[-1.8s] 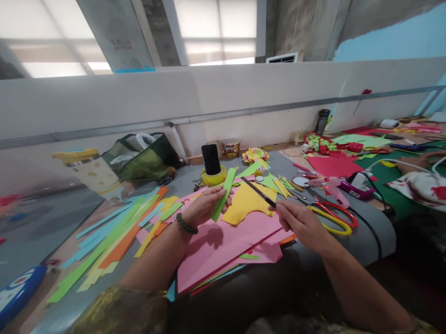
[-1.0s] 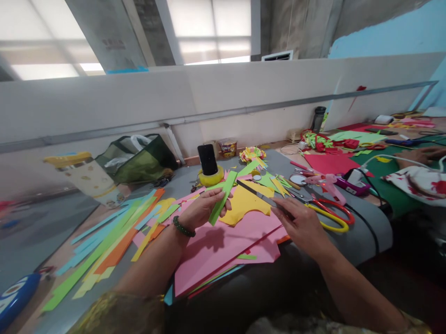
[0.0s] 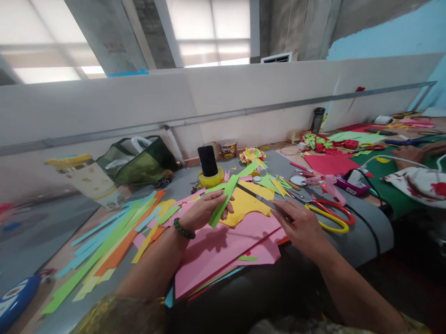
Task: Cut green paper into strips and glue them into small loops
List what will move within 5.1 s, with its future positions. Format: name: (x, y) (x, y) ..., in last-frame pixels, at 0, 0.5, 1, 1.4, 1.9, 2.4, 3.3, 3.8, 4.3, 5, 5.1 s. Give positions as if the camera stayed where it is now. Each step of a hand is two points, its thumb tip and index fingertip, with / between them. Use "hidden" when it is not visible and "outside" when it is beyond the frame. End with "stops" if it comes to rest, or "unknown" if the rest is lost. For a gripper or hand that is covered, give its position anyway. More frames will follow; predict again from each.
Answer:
green paper strip: (224, 200) (231, 208) (225, 203) (222, 198) (226, 197) (230, 199) (225, 203) (232, 216) (233, 216) (225, 197) (225, 194)
craft knife: (261, 199) (260, 194) (289, 196) (291, 201) (293, 211) stops
left hand: (232, 197)/(230, 203) (240, 205)/(236, 212) (233, 198)/(231, 203) (229, 191)/(231, 192) (228, 187)/(229, 191) (236, 192)/(237, 201) (228, 192)/(230, 193) (242, 199)/(241, 202) (244, 200)/(244, 204) (233, 190)/(229, 195) (234, 191)/(231, 196)
right hand: (273, 209)/(266, 204) (269, 202)/(262, 198) (293, 199)/(288, 199) (273, 204)/(259, 198) (228, 213)/(227, 219) (230, 205)/(232, 207) (230, 219)/(224, 223) (235, 191)/(238, 194) (236, 191)/(237, 198) (228, 209)/(227, 214) (229, 204)/(231, 209)

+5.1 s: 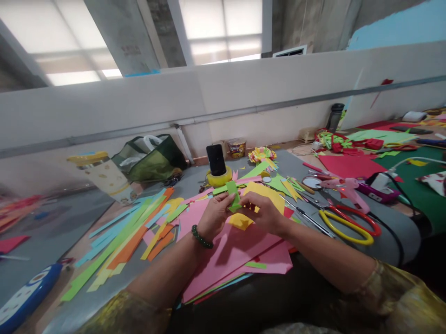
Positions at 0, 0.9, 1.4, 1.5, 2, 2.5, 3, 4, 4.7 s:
left hand: (243, 193)/(239, 197) (245, 196)/(244, 199) (245, 201)/(246, 207) (245, 201)/(245, 208) (235, 189)/(235, 193) (236, 189)/(237, 193) (237, 190)/(237, 193) (244, 203)/(247, 205) (248, 197)/(236, 211)
right hand: (237, 206)/(239, 211) (238, 200)/(245, 204) (239, 199)/(247, 203) (240, 199)/(248, 203) (248, 204)/(244, 207) (232, 211)/(244, 213) (232, 208)/(242, 214) (240, 206)/(242, 189) (239, 208)/(239, 189)

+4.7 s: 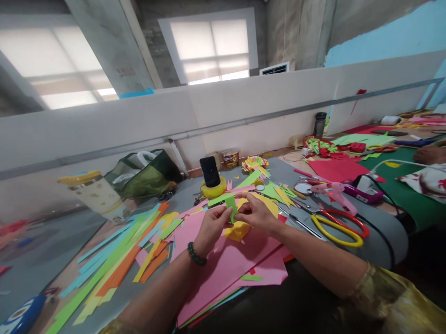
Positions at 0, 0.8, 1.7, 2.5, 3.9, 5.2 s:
green paper strip: (231, 207) (228, 214) (228, 204) (222, 198) (235, 208) (160, 205)
craft knife: (298, 222) (298, 222) (291, 213) (301, 197) (250, 206) (291, 215)
left hand: (240, 208)/(230, 223) (238, 215)/(233, 217) (235, 214)/(228, 216) (229, 205)/(225, 204) (245, 217)/(240, 214) (168, 211)/(161, 216)
right hand: (234, 219)/(233, 200) (235, 221)/(241, 224) (300, 215)/(296, 218) (300, 200)/(296, 198) (251, 213)/(250, 209) (295, 216)/(297, 222)

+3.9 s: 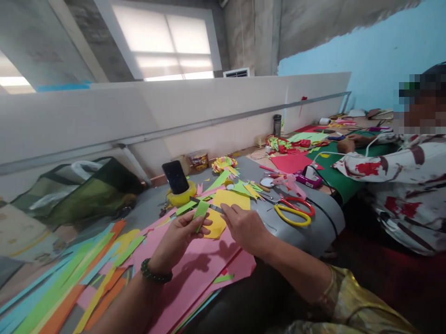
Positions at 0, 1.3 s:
green paper strip: (201, 213) (108, 227)
craft knife: (215, 209) (258, 208)
left hand: (211, 220)/(207, 218) (120, 232)/(111, 240)
right hand: (219, 215)/(219, 210) (261, 209)/(264, 214)

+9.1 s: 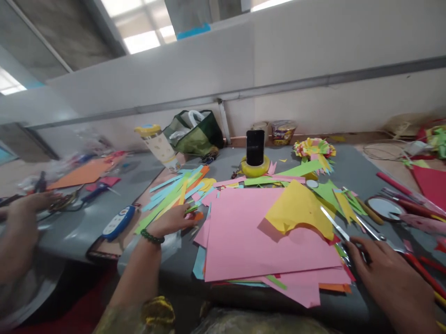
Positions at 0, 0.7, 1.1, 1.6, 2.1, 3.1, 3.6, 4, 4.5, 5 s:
green paper strip: (192, 210) (191, 213) (210, 199) (236, 180) (254, 218) (268, 273) (246, 286) (200, 222) (192, 246) (193, 225)
craft knife: (341, 232) (392, 243) (376, 242) (377, 250) (377, 250) hidden hidden hidden hidden hidden
yellow paper sheet with curved cutout: (299, 209) (299, 209) (299, 209) (291, 205) (344, 180) (332, 180) stops
folded orange paper strip: (196, 216) hidden hidden (236, 193) (242, 216) (254, 270) (233, 261) (215, 254) (197, 247) hidden
stack of paper with pink top sheet: (265, 237) (265, 237) (265, 237) (265, 237) (265, 237) (257, 234) (256, 242) (260, 242) (263, 243) (264, 235)
right hand: (349, 242)/(345, 241) (370, 246)/(362, 242) (362, 245)/(358, 243) (309, 221)/(291, 207) (391, 178)/(368, 170) (259, 201)/(263, 205) (261, 205)/(264, 201) (266, 202)/(272, 204) (272, 207)/(276, 205) (266, 216)/(268, 203)

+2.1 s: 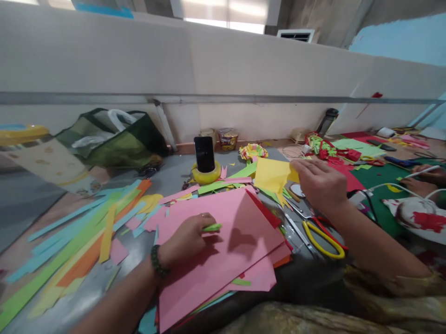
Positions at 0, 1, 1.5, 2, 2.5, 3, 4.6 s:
green paper strip: (212, 227) (232, 279) (213, 306) (142, 257) (131, 298) (131, 267) (152, 241)
folded orange paper strip: (198, 230) (218, 284) (194, 287) (169, 291) (141, 295) hidden (156, 245)
stack of paper with pink top sheet: (216, 252) (216, 246) (217, 254) (220, 252) (224, 252) (224, 243) (231, 254)
left hand: (222, 238)/(215, 240) (221, 290)/(233, 266) (199, 316)/(212, 274) (156, 255)/(139, 272) (161, 290)/(127, 315) (154, 261)/(139, 282) (166, 243)/(163, 249)
right hand: (298, 170)/(287, 166) (215, 208)/(219, 211) (217, 212)/(219, 206) (221, 208)/(227, 208) (227, 210)/(231, 208) (223, 221)/(223, 207) (224, 223)/(229, 214)

